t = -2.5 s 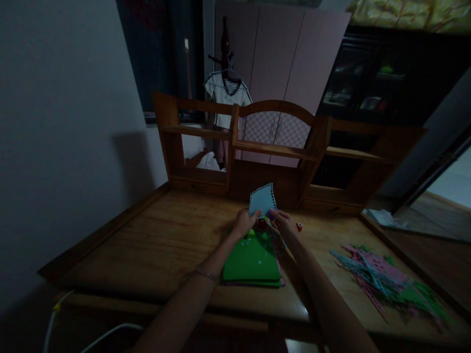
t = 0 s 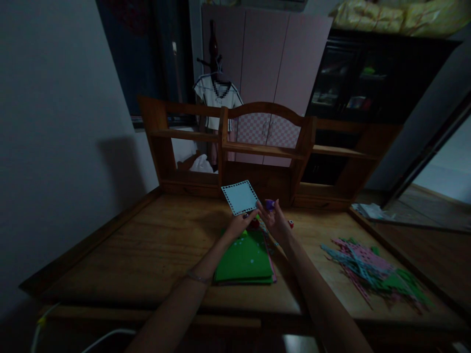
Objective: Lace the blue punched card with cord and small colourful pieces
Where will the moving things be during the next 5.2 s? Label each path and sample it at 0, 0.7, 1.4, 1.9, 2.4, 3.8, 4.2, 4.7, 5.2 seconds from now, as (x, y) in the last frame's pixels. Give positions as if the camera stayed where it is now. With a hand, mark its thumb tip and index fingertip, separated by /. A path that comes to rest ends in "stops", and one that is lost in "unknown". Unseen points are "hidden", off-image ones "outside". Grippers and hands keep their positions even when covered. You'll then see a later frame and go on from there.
light blue punched card: hidden (240, 197) (241, 196) (242, 197) (243, 198) (223, 193) (220, 191) (227, 192) (231, 192)
right hand: (277, 202)/(269, 202) (275, 202)/(267, 203) (280, 202)/(270, 204) (277, 202)/(269, 205) (279, 200)/(270, 205) (268, 213)/(271, 215) (268, 214)/(268, 212) (250, 221)/(247, 215) (272, 205)/(269, 203)

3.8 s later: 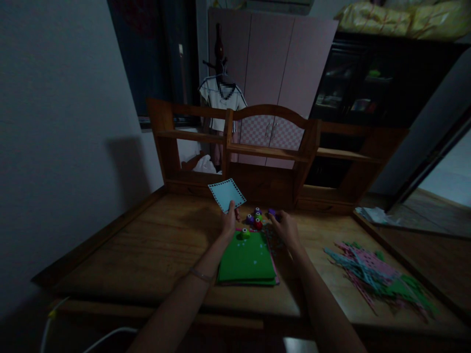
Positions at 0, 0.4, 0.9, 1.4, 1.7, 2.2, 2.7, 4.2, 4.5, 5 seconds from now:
light blue punched card: (227, 194) (224, 192) (230, 192) (235, 193) (238, 194) (242, 195) (245, 196) (252, 199) stops
small purple piece: (272, 212) (272, 212) (272, 213) (271, 207) (265, 209) (258, 212) (258, 213) (260, 215) stops
right hand: (271, 215)/(274, 217) (271, 216)/(271, 214) (253, 222)/(250, 216) (275, 207)/(272, 205) (267, 211)/(266, 205) (259, 218)/(261, 210) (258, 219)/(260, 211) (263, 213)/(262, 213) stops

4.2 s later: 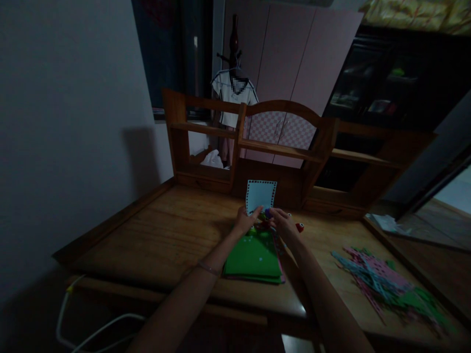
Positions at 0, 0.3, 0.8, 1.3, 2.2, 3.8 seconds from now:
light blue punched card: (261, 196) (262, 197) (263, 198) (261, 197) (261, 197) (252, 192)
small purple piece: (268, 213) (268, 213) (268, 214) (268, 215) (268, 214) (283, 210)
right hand: (271, 212)/(270, 211) (271, 212)/(269, 211) (270, 213)/(268, 214) (271, 213)/(268, 214) (270, 212)/(268, 213) (286, 206)/(280, 207)

